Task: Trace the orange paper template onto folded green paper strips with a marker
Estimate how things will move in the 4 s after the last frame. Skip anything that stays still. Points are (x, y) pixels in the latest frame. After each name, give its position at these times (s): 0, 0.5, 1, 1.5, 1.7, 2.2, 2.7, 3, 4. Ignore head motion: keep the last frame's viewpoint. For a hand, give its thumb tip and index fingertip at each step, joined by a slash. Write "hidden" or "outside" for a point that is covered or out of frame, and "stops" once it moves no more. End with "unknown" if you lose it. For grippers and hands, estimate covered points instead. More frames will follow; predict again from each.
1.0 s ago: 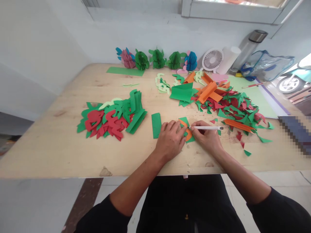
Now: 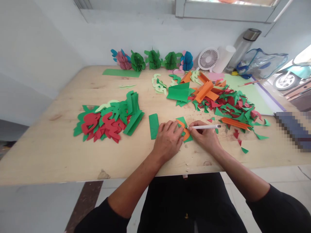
white marker pen: (205, 127) (208, 129) (209, 133) (210, 135) (210, 135) (210, 137) (210, 139) stops
right hand: (189, 129)/(190, 130) (192, 130)/(192, 131) (192, 131)/(193, 133) (193, 133)/(194, 135) (193, 134)/(194, 136) (193, 135)/(194, 137) stops

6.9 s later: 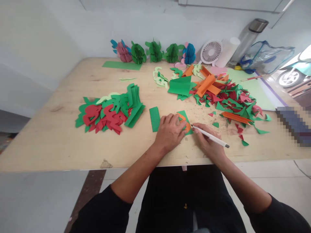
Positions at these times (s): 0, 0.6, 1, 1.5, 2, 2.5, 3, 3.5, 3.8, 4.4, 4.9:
white marker pen: (210, 136) (205, 140) (207, 137) (212, 136) (210, 136) (208, 136) (208, 135) (209, 135) (210, 134) stops
right hand: (195, 130)/(192, 127) (193, 132)/(189, 128) (194, 131)/(190, 127) (195, 130)/(192, 128) (189, 134)/(190, 136) (188, 134)/(188, 136) (189, 133)/(189, 136) (191, 132)/(190, 135) (192, 132)/(191, 134) (193, 131)/(193, 133) (194, 130)/(194, 132)

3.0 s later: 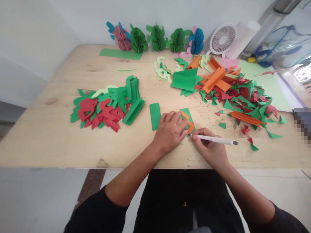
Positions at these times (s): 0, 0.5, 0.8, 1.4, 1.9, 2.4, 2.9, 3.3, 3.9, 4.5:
white marker pen: (215, 139) (216, 139) (217, 138) (218, 137) (219, 136) (219, 136) (218, 135) (219, 134) (220, 136) (215, 140)
right hand: (193, 136)/(193, 138) (195, 135)/(194, 137) (196, 134)/(195, 136) (198, 133)/(197, 135) (199, 132)/(198, 134) (199, 130)/(199, 133) (199, 129)/(198, 131) (200, 129)/(199, 131) (200, 132)/(199, 135) (193, 137)/(193, 139)

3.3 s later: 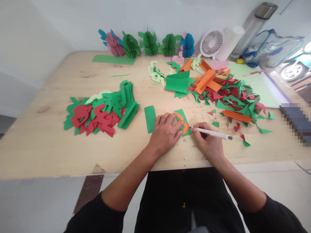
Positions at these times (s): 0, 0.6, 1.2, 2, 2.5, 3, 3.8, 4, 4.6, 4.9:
white marker pen: (212, 133) (213, 134) (208, 139) (206, 138) (209, 137) (211, 136) (211, 135) (210, 135) (205, 139) (197, 143)
right hand: (194, 129)/(194, 131) (194, 132)/(194, 134) (188, 137)/(188, 139) (187, 136)/(187, 138) (190, 134)/(190, 137) (192, 133)/(192, 135) (193, 131)/(192, 133) (193, 130)/(192, 132) (192, 129)/(188, 124) (190, 133)/(184, 126)

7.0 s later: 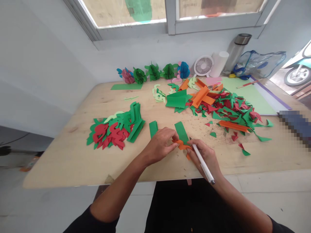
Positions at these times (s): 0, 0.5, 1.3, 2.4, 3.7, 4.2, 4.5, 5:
white marker pen: (202, 162) (195, 150) (194, 151) (194, 150) (196, 150) (195, 150) stops
orange zigzag paper template: (184, 147) (182, 136) (181, 133) stops
left hand: (178, 141)/(176, 144) (175, 132)/(179, 128) (183, 144)/(182, 143) (183, 142)/(182, 141) (179, 141)/(181, 140) stops
right hand: (188, 149)/(187, 145) (187, 140)/(186, 135) (188, 140)/(185, 135) (188, 139)/(186, 135) (189, 139)/(187, 136) (188, 140)/(185, 136) stops

